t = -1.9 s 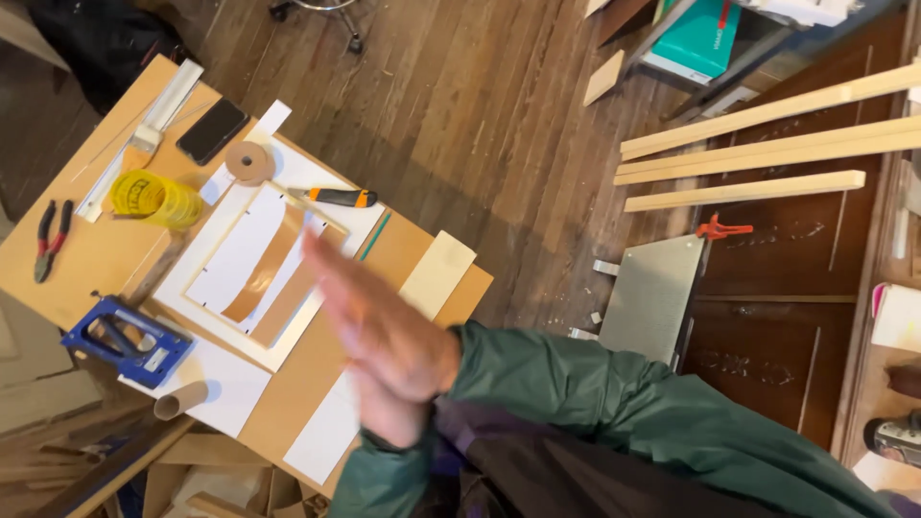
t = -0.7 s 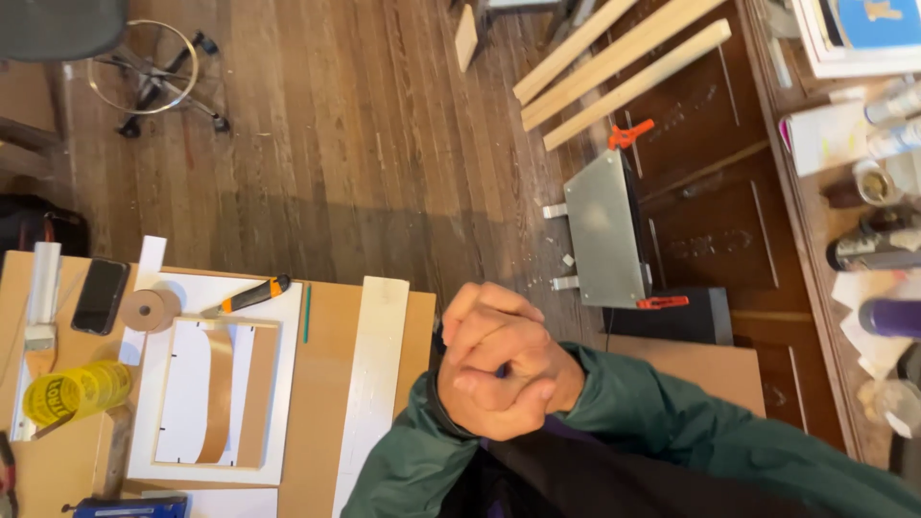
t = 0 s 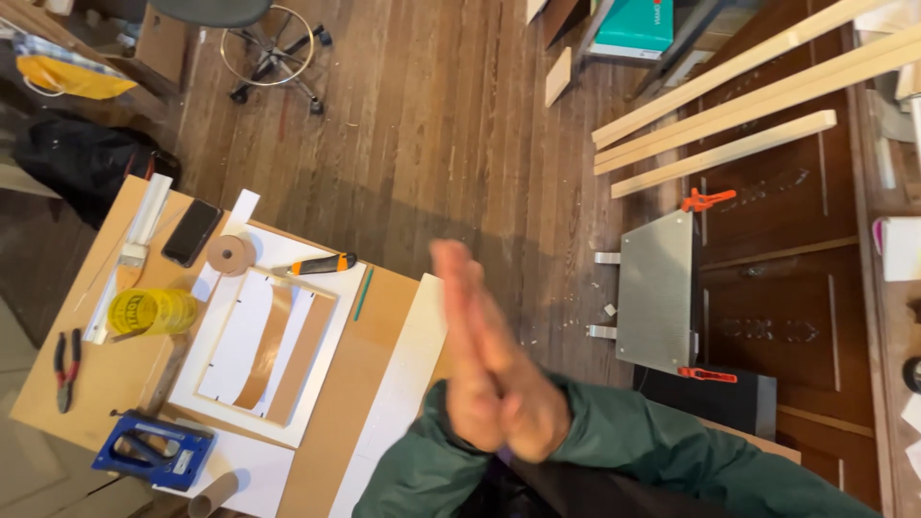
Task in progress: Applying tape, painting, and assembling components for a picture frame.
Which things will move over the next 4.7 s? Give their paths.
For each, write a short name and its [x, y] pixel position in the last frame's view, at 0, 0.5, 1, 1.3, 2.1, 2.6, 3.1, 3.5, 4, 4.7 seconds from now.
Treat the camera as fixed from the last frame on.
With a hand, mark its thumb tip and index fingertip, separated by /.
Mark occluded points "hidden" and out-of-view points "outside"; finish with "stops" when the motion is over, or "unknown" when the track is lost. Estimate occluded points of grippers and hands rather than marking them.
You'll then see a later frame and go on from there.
left hand: [522, 384]/[462, 269] [510, 239]/[481, 152] outside outside outside unknown
right hand: [509, 407]/[470, 298] [565, 277]/[546, 177] outside outside outside outside outside outside outside outside/[600, 13]

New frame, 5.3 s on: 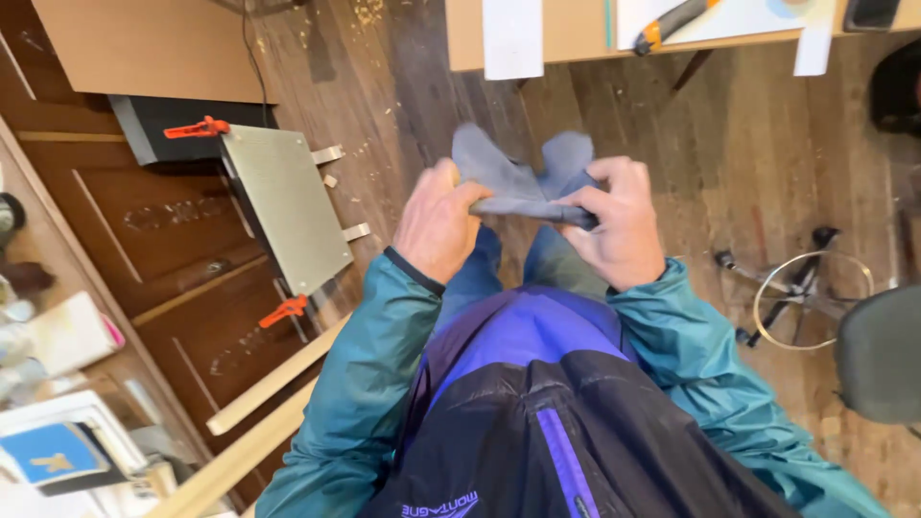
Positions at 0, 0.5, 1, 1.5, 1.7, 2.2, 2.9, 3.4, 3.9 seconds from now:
gray cloth: [524, 184] [498, 55] outside outside outside outside outside outside outside
left hand: [473, 216]/[485, 186] [478, 19]/[484, 5] outside outside outside outside outside outside outside
right hand: [562, 223]/[563, 200] [540, 42]/[536, 30] outside outside outside outside outside outside outside

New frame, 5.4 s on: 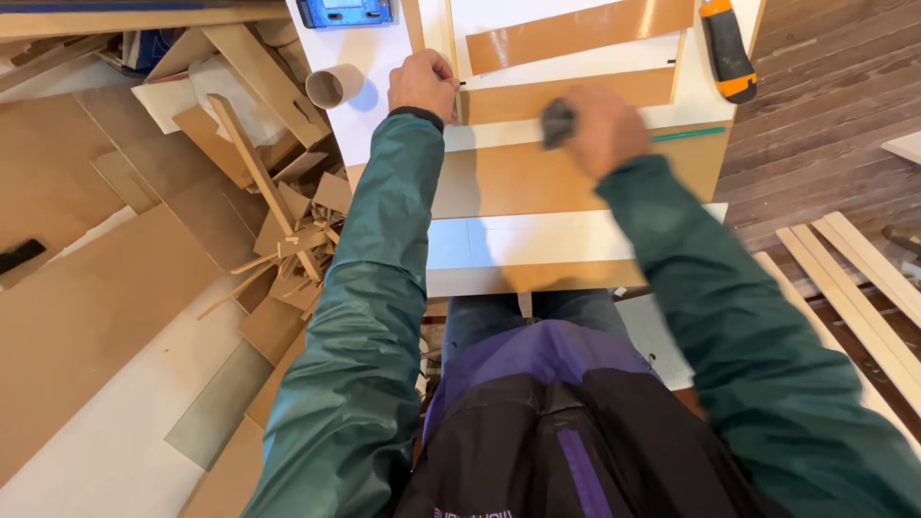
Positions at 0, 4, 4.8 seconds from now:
gray cloth: [558, 122] [492, 203] [487, 193]
light wooden picture frame: [567, 43] [555, 34] [541, 59]
curled brown paper tape strip: [578, 32] [578, 32] [514, 38]
left hand: [452, 78]/[448, 79] [554, 132]/[550, 111] [436, 48]/[421, 44]

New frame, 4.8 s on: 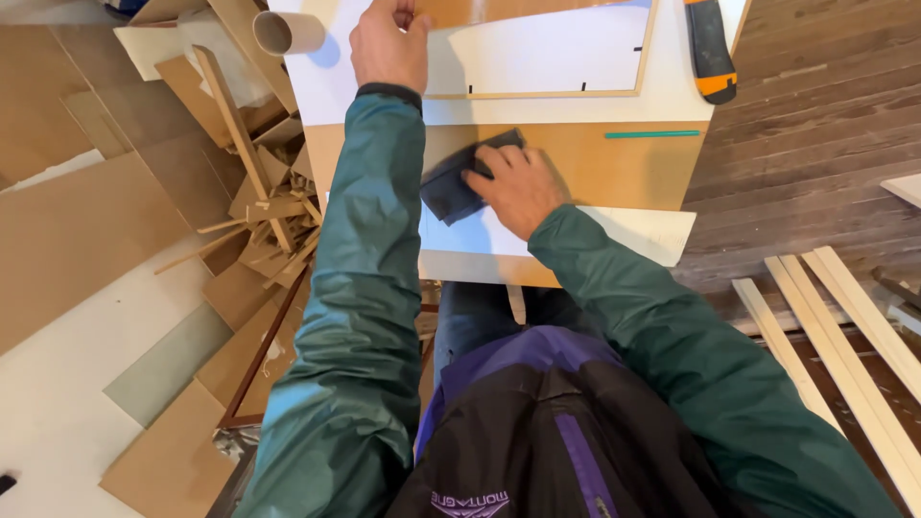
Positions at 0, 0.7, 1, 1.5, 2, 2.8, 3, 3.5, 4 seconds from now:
gray cloth: [463, 178] [478, 169] [478, 169] [478, 169] [475, 168] [499, 160] stops
curled brown paper tape strip: [497, 9] [505, 30] [508, 27] [505, 28] [510, 44] [515, 208] [542, 302] [528, 284] [524, 247]
orange and black utility knife: [709, 48] [709, 48] [709, 48] [698, 58] [709, 103] stops
left hand: [425, 21]/[410, 14] [404, 68]/[395, 68] [406, 65]/[397, 65] [405, 58]/[399, 61] [400, 71]/[398, 74] [446, 237]/[449, 237] [488, 317]/[494, 315] [469, 262]/[470, 261] [457, 229]/[450, 227]
right hand: [489, 195]/[465, 176] [745, 70]/[758, 49] [725, 68]/[735, 51] [715, 75]/[727, 65] [506, 208]/[490, 173] [610, 214]/[604, 168] [546, 344]/[582, 263] [540, 262]/[556, 256] [579, 261]/[584, 250]

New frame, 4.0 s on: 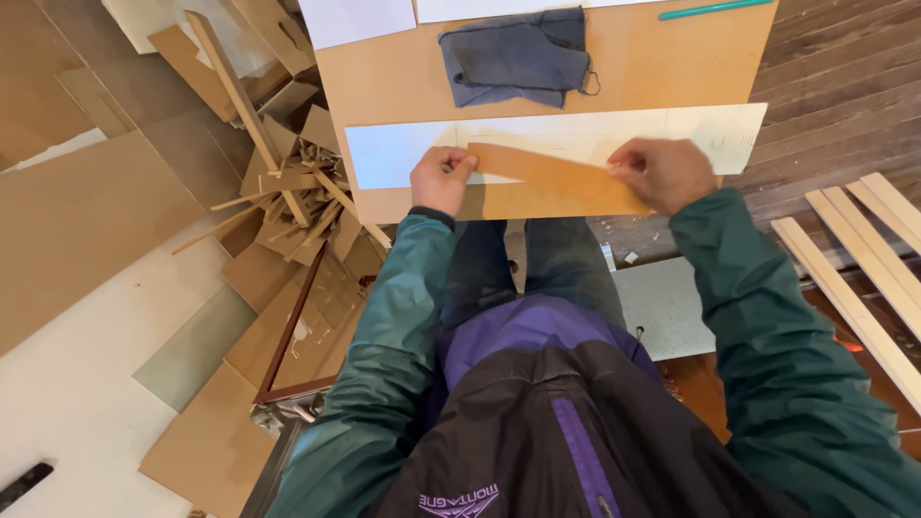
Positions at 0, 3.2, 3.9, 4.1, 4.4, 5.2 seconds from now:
curled brown paper tape strip: [547, 171] [565, 158] [572, 149] stops
black foam brush with wooden handle: hidden hidden [522, 175] [532, 168] [669, 168] [545, 159]
left hand: [473, 160]/[465, 159] [480, 180]/[479, 160] [447, 188]/[473, 157] [448, 188]/[475, 154] [460, 191]/[476, 156] [467, 191]/[481, 157]

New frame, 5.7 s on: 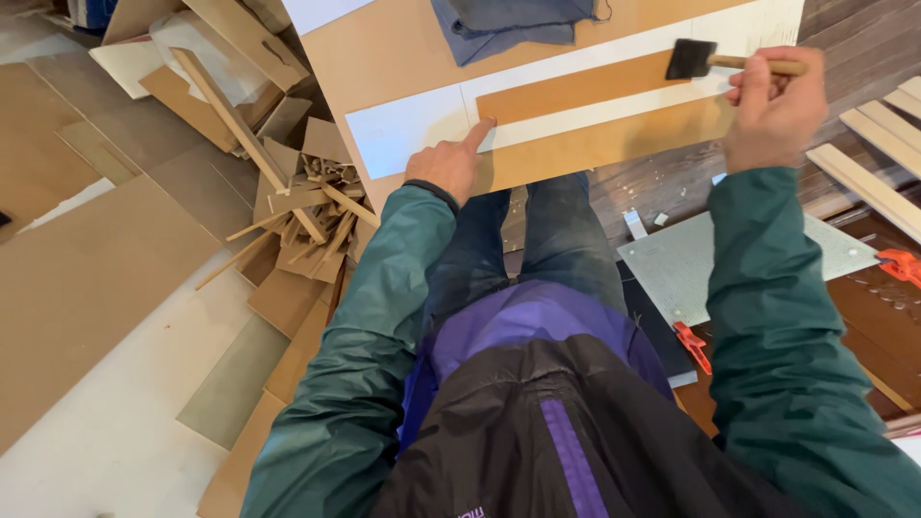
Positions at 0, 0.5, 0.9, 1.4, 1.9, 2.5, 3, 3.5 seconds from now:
curled brown paper tape strip: [583, 88] [583, 88] [583, 88] [583, 88] [573, 89] [552, 105] [493, 135] [493, 135]
black foam brush with wooden handle: [719, 60] [573, 94] [680, 65] [579, 104] [803, 88] [840, 45] [863, 56] outside
left hand: [476, 158]/[486, 116] [481, 158]/[491, 117] [479, 157]/[490, 117] [482, 158]/[491, 117] [479, 152]/[479, 126] [492, 133]/[480, 137] unknown
right hand: [757, 64]/[760, 61] [612, 89]/[616, 86] [724, 63]/[724, 64] [621, 101]/[626, 97] [835, 107]/[837, 104] [898, 55]/[900, 56] outside outside

